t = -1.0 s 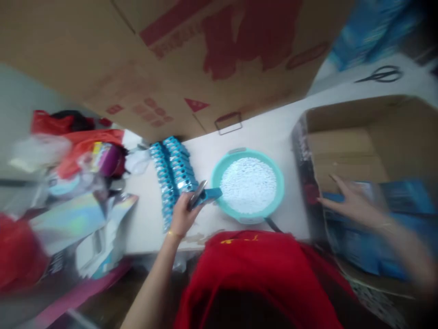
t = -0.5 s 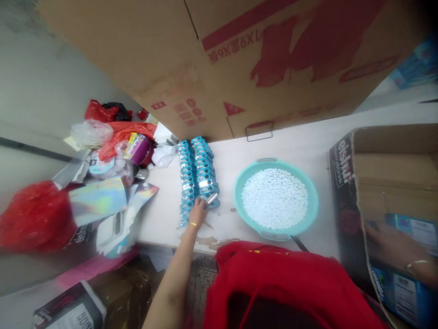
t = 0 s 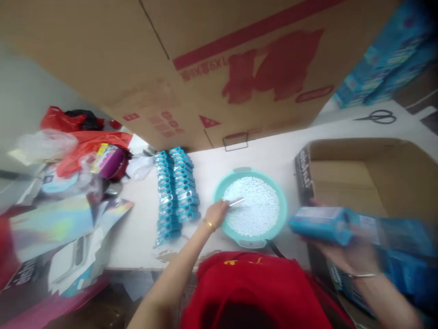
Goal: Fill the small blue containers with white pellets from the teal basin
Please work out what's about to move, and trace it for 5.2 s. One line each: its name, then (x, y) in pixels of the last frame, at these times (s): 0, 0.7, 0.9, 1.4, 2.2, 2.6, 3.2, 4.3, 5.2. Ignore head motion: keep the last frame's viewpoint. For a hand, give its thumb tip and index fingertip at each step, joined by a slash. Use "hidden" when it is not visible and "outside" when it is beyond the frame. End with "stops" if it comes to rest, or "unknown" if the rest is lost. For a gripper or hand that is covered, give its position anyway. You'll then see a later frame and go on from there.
metal scoop: (235, 202) (259, 210) (256, 206) (264, 207) (260, 211) (259, 204) (246, 189) (261, 201) (255, 209)
small blue container: (322, 225) (297, 212) (281, 208) (266, 207) (287, 199) (267, 203) (280, 197) (268, 203) (278, 199)
left hand: (228, 209)/(230, 206) (247, 213)/(250, 209) (244, 208)/(249, 204) (253, 208)/(253, 213) (248, 217)/(251, 212) (248, 207)/(250, 206) (240, 195)/(242, 195) (255, 207)/(254, 209) (244, 213)/(246, 209)
right hand: (345, 220)/(315, 210) (299, 222)/(302, 211) (285, 218)/(284, 206) (273, 217)/(268, 205) (289, 209)/(292, 199) (276, 215)/(270, 202) (283, 207)/(284, 197) (273, 213)/(269, 201) (280, 208)/(282, 198)

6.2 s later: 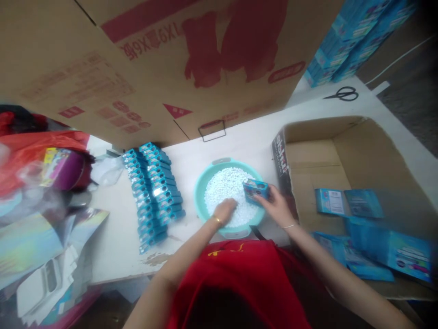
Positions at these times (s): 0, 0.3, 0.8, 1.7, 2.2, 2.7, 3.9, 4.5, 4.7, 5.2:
metal scoop: (238, 203) (239, 204) (237, 205) (214, 211) (160, 229) (187, 223) (204, 199) (200, 188) (215, 185) (242, 190)
teal basin of white pellets: (230, 196) (230, 196) (230, 196) (230, 196) (230, 196) (230, 196) (239, 193) (232, 192) stops
small blue container: (257, 190) (260, 188) (241, 201) (221, 213) (169, 227) (173, 225) stops
small blue container: (330, 201) (330, 201) (330, 201) (336, 187) (339, 180) (270, 194) (268, 192) (267, 192) (266, 192) (271, 183)
left hand: (233, 209)/(238, 207) (229, 212)/(232, 207) (224, 211)/(228, 209) (219, 223)/(216, 214) (169, 237)/(164, 235) (193, 231)/(190, 225) (213, 209)/(209, 207) (202, 195)/(199, 190) (212, 192)/(215, 191) (234, 199)/(235, 194)
right hand: (257, 197)/(260, 187) (260, 197)/(265, 186) (248, 210)/(244, 199) unknown

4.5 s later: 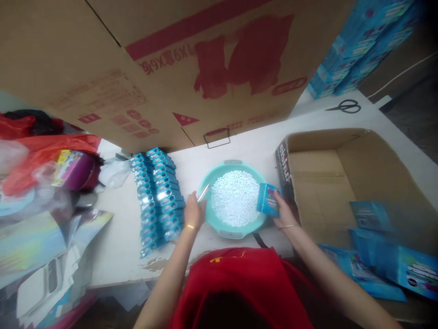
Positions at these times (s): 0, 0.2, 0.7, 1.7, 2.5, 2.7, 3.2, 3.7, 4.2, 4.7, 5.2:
metal scoop: (203, 193) (217, 190) (245, 196) (224, 185) (236, 200) (242, 196) (230, 189) (239, 203) (246, 197) (242, 200) (238, 201)
small blue container: (269, 199) (269, 199) (274, 190) (259, 191) (257, 192) (250, 198) (260, 191) (261, 190) (249, 196) (261, 187) (255, 193)
left hand: (205, 200)/(202, 195) (214, 197)/(218, 196) (236, 205)/(237, 200) (216, 190)/(220, 189) (227, 205)/(231, 198) (230, 202)/(235, 200) (223, 194)/(227, 193) (229, 208)/(232, 201) (236, 202)/(236, 205) (234, 205)/(239, 202) (227, 206)/(231, 199)
right hand: (273, 190)/(267, 189) (273, 193)/(269, 190) (273, 199)/(279, 190) (261, 199)/(265, 189) (262, 200)/(262, 190) (255, 206)/(251, 195) (263, 198)/(263, 189) (264, 198)/(265, 188) (254, 204)/(250, 195) (263, 194)/(266, 186) (261, 202)/(258, 191)

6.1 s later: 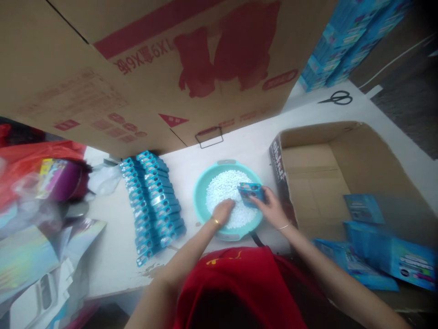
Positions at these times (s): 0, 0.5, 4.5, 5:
left hand: (232, 207)/(236, 204) (222, 213)/(224, 206) unknown

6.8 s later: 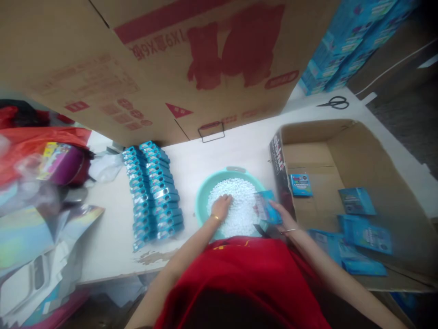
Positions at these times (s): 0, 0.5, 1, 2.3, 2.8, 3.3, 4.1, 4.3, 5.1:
metal scoop: hidden (231, 200) (236, 204) hidden hidden hidden (222, 194) (225, 197) (235, 207)
small blue container: (268, 207) (263, 205) (244, 204) (237, 210) (247, 202) (256, 194) (249, 201) (255, 193) (243, 204)
left hand: (227, 203)/(231, 198) (221, 209)/(223, 203) (226, 211)/(227, 209) (235, 216)/(237, 208) unknown
right hand: (268, 201)/(260, 200) (263, 208)/(265, 197) (251, 211)/(245, 202) (254, 204)/(247, 194) unknown

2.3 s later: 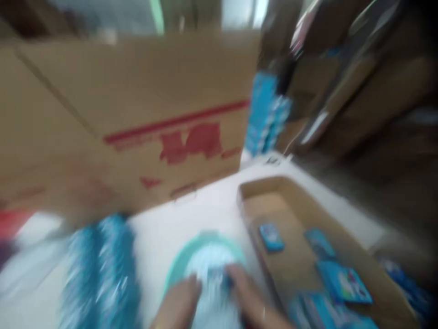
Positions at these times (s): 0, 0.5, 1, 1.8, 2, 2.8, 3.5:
metal scoop: hidden hidden hidden (202, 260) (205, 263) (216, 275) hidden
small blue container: (219, 279) (228, 264) (235, 252) (231, 262) (235, 251) (226, 268) (232, 250)

